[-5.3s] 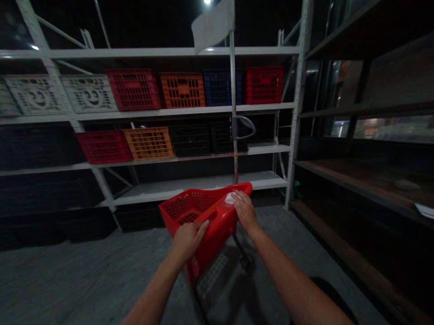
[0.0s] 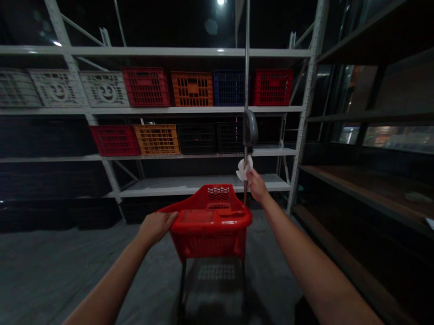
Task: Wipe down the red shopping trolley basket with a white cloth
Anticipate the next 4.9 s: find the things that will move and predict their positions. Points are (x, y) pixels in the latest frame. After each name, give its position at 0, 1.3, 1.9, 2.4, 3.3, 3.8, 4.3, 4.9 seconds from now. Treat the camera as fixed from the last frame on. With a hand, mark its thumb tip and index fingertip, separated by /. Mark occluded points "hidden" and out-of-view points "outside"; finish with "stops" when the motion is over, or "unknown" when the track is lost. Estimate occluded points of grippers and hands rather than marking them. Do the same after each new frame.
red shopping trolley: (212, 224) (216, 230) (224, 228) (227, 227) (222, 237) (222, 233) (223, 231) (224, 229)
white cloth: (244, 168) (215, 215) (242, 211) (238, 217) (197, 203) (196, 205) (195, 207) (250, 221)
left hand: (177, 215)/(174, 221) (209, 229)/(204, 236) (196, 224)/(196, 232) (207, 217)/(198, 224) (188, 232)/(180, 239) (188, 233)/(180, 240) (190, 226)/(181, 235) (189, 221)/(183, 225)
right hand: (246, 172)/(243, 167) (214, 205)/(214, 199) (241, 218)/(236, 205) (235, 219)/(231, 215) (189, 212)/(187, 206) unknown

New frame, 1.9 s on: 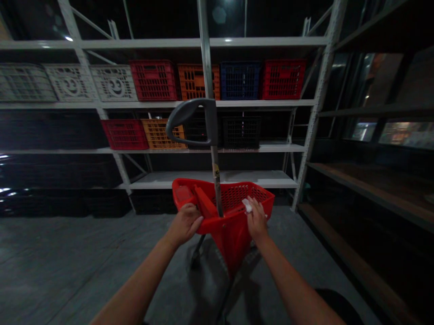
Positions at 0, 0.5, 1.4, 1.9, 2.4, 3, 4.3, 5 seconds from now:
red shopping trolley: (229, 221) (232, 220) (228, 230) (227, 226) (228, 224) (230, 222) (228, 216) (226, 215)
white cloth: (248, 206) (243, 212) (203, 196) (203, 198) (202, 200) (255, 216) (224, 214) (224, 282)
left hand: (203, 217)/(202, 224) (213, 210)/(204, 217) (195, 223)/(187, 230) (195, 224)/(188, 231) (197, 218)/(188, 226) (196, 213)/(190, 217) (187, 203)/(184, 203) (222, 272)/(221, 275)
right hand: (247, 212)/(242, 200) (241, 213)/(237, 209) (196, 205)/(193, 198) unknown

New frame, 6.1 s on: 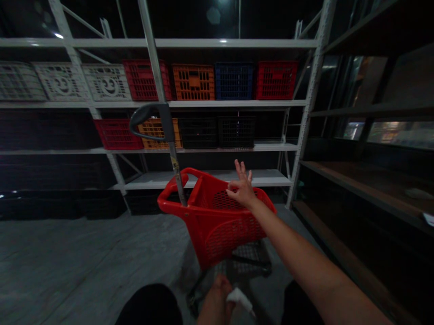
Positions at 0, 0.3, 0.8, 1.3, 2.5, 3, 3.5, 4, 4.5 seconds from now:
red shopping trolley: (218, 215) (218, 215) (218, 215) (220, 214) (221, 211) (220, 211) (215, 206) (209, 207) (202, 209)
white cloth: (240, 300) (234, 288) (222, 264) (239, 218) (225, 211) (198, 205) (263, 213) (243, 229) (249, 215)
left hand: (232, 306)/(237, 301) (230, 279)/(230, 271) (208, 249)/(199, 234) (179, 200)/(176, 204) (181, 197)/(175, 203) (181, 197)/(176, 203) (180, 193)/(171, 184) (232, 215)/(230, 220) (220, 223)/(220, 230)
right hand: (229, 190)/(230, 192) (228, 210)/(226, 214) (227, 246)/(222, 244) (241, 222)/(232, 210) (225, 215)/(221, 206) (191, 209)/(190, 200) (263, 216)/(258, 209) (241, 238)/(238, 224) (251, 220)/(245, 213)

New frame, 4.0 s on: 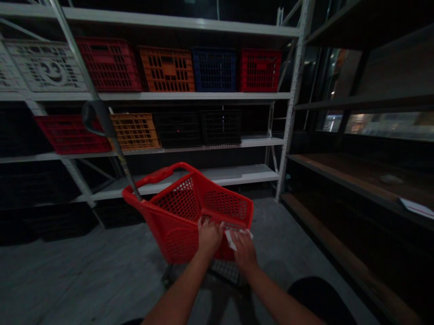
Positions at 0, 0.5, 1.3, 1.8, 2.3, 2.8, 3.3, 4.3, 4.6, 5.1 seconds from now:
red shopping trolley: (195, 215) (187, 219) (193, 218) (198, 220) (201, 223) (202, 222) (202, 221) (198, 235) stops
white cloth: (235, 237) (241, 219) (242, 236) (253, 221) (240, 245) (236, 229) (237, 241) (224, 202) (225, 221) (230, 191)
left hand: (222, 224)/(220, 228) (209, 234)/(209, 242) (215, 235)/(213, 242) (211, 242)/(208, 251) (204, 242)/(204, 246) (226, 258)/(218, 266) (223, 258)/(216, 267) (204, 284)/(198, 294) (199, 288)/(192, 299) (192, 292)/(184, 305)
right hand: (234, 247)/(230, 233) (243, 225)/(237, 218) (242, 246)/(235, 236) (256, 231)/(249, 222) (243, 259)/(235, 245) (238, 238)/(233, 225) (240, 253)/(234, 238) (224, 204)/(221, 195) (226, 229)/(222, 215) (229, 196)/(226, 189)

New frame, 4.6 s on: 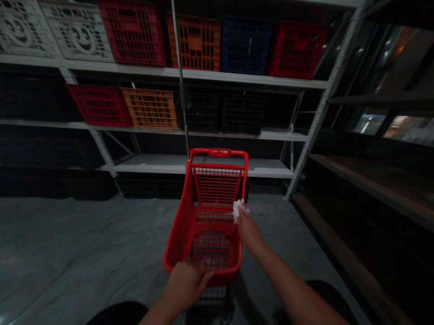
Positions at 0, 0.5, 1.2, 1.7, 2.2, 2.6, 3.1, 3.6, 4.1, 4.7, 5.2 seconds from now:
red shopping trolley: (210, 218) (212, 220) (217, 213) (209, 215) (209, 211) (218, 211) (227, 214) (225, 217) (223, 215) (210, 224) (204, 220)
white cloth: (239, 210) (246, 181) (223, 251) (232, 208) (222, 217) (224, 216) (248, 212) (230, 222) (217, 225) (279, 187) (258, 202)
left hand: (210, 269)/(202, 278) (204, 272)/(195, 281) (203, 256)/(198, 265) (185, 253)/(182, 263) (201, 242)/(194, 253) (201, 238)/(192, 251) (200, 236)/(194, 248) (194, 238)/(190, 249) (193, 237)/(188, 250) (185, 225)/(180, 234) (237, 207)/(229, 215)
right hand: (239, 219)/(237, 205) (244, 186)/(242, 179) (228, 273)/(219, 262) (233, 214)/(229, 213) (224, 223)/(222, 219) (228, 224)/(219, 220) (251, 220)/(242, 214) (235, 229)/(229, 223) (219, 233)/(213, 230) (283, 187)/(279, 186) (262, 205)/(257, 202)

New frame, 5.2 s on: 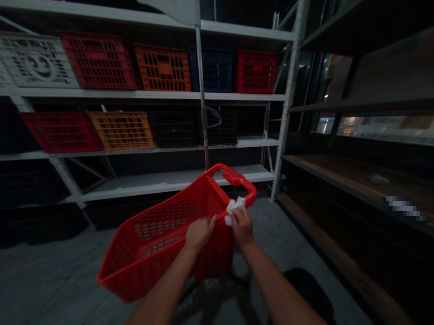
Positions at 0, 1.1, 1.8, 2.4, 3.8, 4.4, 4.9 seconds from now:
red shopping trolley: (184, 237) (182, 234) (177, 235) (179, 232) (180, 229) (181, 225) (185, 224)
white cloth: (235, 209) (249, 198) (240, 213) (221, 226) (229, 183) (219, 196) (209, 210)
left hand: (215, 218)/(210, 227) (213, 218)/(207, 229) (201, 223)/(195, 235) (192, 225)/(187, 237) (227, 225)/(221, 235) (201, 226)/(201, 238) (193, 226)/(191, 240)
right hand: (238, 212)/(234, 209) (249, 199)/(246, 197) (237, 204)/(240, 206) (220, 231)/(227, 221) (231, 184)/(228, 179) (206, 220)/(213, 224) (211, 207)/(209, 209)

